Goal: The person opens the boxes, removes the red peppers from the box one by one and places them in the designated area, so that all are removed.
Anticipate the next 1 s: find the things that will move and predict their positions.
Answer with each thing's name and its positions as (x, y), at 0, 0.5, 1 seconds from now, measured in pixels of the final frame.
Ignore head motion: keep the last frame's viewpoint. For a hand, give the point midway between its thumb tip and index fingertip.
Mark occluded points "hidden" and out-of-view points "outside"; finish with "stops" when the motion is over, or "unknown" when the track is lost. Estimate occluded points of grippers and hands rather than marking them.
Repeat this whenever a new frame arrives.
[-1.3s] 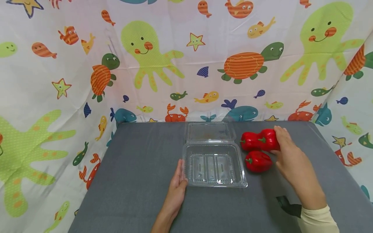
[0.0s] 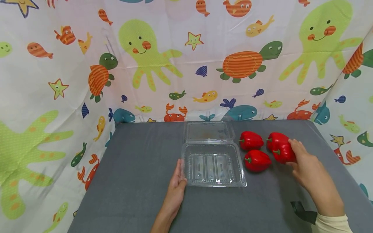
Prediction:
red bell pepper: (286, 153) (286, 159) (285, 162)
right hand: (288, 152) (288, 160) (288, 161)

